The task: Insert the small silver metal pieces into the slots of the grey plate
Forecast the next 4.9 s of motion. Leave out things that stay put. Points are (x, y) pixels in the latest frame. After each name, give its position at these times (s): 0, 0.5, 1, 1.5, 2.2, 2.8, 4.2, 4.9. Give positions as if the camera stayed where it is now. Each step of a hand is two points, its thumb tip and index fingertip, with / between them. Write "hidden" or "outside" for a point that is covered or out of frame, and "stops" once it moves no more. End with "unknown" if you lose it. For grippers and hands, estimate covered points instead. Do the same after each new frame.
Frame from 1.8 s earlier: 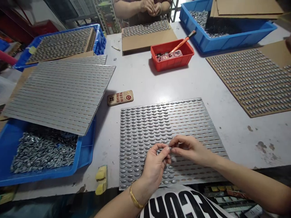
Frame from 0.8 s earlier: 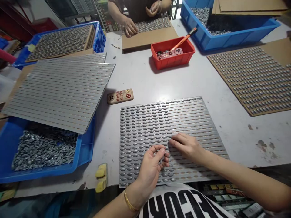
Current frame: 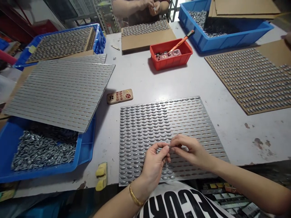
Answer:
handful of small silver metal pieces: (160, 151) (161, 156) (161, 158) (158, 156) (163, 162) (158, 164) (160, 167) (162, 170)
left hand: (169, 147)/(169, 147) (163, 147)/(164, 144) (165, 151)/(165, 149) (168, 152)/(166, 152) (163, 154)/(168, 150) (161, 153)/(164, 150) (162, 158)/(164, 154) (166, 161)/(166, 158)
right hand: (174, 149)/(171, 151) (179, 147)/(173, 147) (176, 144)/(170, 145) (173, 153)/(169, 154) (182, 153)/(173, 150) (176, 148)/(172, 150) (180, 154)/(171, 154) (179, 155)/(171, 153)

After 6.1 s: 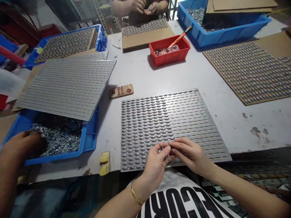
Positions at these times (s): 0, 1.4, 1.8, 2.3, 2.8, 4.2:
handful of small silver metal pieces: (161, 151) (163, 160) (165, 159) (163, 164) (161, 163) (163, 165)
left hand: (170, 146)/(170, 148) (169, 151)/(170, 148) (177, 157)/(176, 156) (167, 157)/(165, 154) (169, 154)/(167, 158) (172, 160)/(172, 155)
right hand: (176, 151)/(169, 145) (174, 156)/(165, 150) (182, 161)/(178, 162) (177, 149)/(173, 150) (177, 151)/(172, 149) (183, 160)/(176, 157)

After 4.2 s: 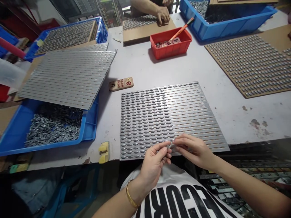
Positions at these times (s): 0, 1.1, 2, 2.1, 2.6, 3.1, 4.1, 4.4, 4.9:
handful of small silver metal pieces: (160, 153) (160, 161) (162, 161) (161, 159) (160, 159) (162, 159) (157, 161) (154, 161) (152, 162)
left hand: (169, 148)/(170, 144) (169, 154)/(170, 150) (167, 160)/(165, 152) (166, 161)/(164, 151) (170, 157)/(165, 153) (171, 154)/(171, 156) (165, 159)/(162, 154) (162, 157)/(160, 154) (160, 156)/(158, 153)
right hand: (180, 148)/(173, 145) (179, 146)/(174, 147) (185, 153)/(177, 151) (183, 152)/(175, 152) (182, 156)/(173, 152) (178, 157)/(174, 157) (180, 155)/(175, 155) (180, 156)/(175, 155) (173, 155)/(172, 156)

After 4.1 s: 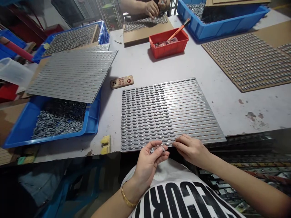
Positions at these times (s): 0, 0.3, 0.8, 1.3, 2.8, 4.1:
grey slotted plate: (166, 111) (166, 111) (166, 111) (166, 111) (166, 113) (158, 107)
handful of small silver metal pieces: (156, 150) (152, 150) (151, 150) (151, 150) (145, 165) (132, 152)
left hand: (163, 148)/(160, 144) (159, 145)/(158, 144) (158, 145)/(156, 143) (158, 144)/(157, 143) (151, 153)/(151, 152) (137, 143)/(139, 141)
right hand: (178, 145)/(173, 146) (178, 146)/(173, 146) (171, 145)/(170, 147) (169, 141)/(166, 142) (211, 140)/(219, 123) (199, 132)/(198, 117)

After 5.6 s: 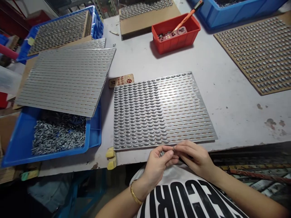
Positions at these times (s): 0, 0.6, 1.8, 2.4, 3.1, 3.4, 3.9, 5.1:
handful of small silver metal pieces: (163, 154) (162, 158) (166, 161) (165, 161) (162, 160) (163, 157) (164, 160) (164, 155)
left hand: (175, 151)/(173, 151) (173, 159)/(170, 154) (165, 151)/(169, 146) (167, 155)/(168, 148) (163, 152)/(165, 147) (158, 145)/(165, 143) (167, 155)/(168, 147) (156, 139)/(167, 137)
right hand: (181, 154)/(173, 151) (179, 145)/(171, 144) (178, 163)/(171, 160) (178, 141)/(172, 142) (178, 142)/(172, 142) (174, 152)/(166, 149) (178, 140)/(173, 140) (171, 154)/(167, 153)

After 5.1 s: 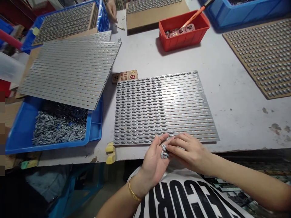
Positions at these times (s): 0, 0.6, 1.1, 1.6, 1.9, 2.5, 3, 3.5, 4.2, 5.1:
handful of small silver metal pieces: (165, 152) (164, 148) (158, 147) (157, 145) (161, 144) (166, 147) (164, 145) (161, 148) (160, 145) (163, 148)
left hand: (157, 135)/(168, 135) (155, 134)/(165, 133) (152, 134)/(160, 134) (151, 133)/(159, 131) (153, 131)/(162, 130) (158, 132)/(170, 132) (175, 141)/(173, 141) (168, 140)/(167, 137) (157, 133)/(163, 133) (163, 134)/(168, 134)
right hand: (171, 152)/(167, 150) (178, 151)/(169, 151) (177, 131)/(171, 131) (176, 130)/(170, 131) (171, 145)/(165, 142) (175, 147)/(171, 149) (182, 141)/(179, 143) (180, 131)/(175, 131) (174, 132)/(167, 129) (175, 124)/(169, 124)

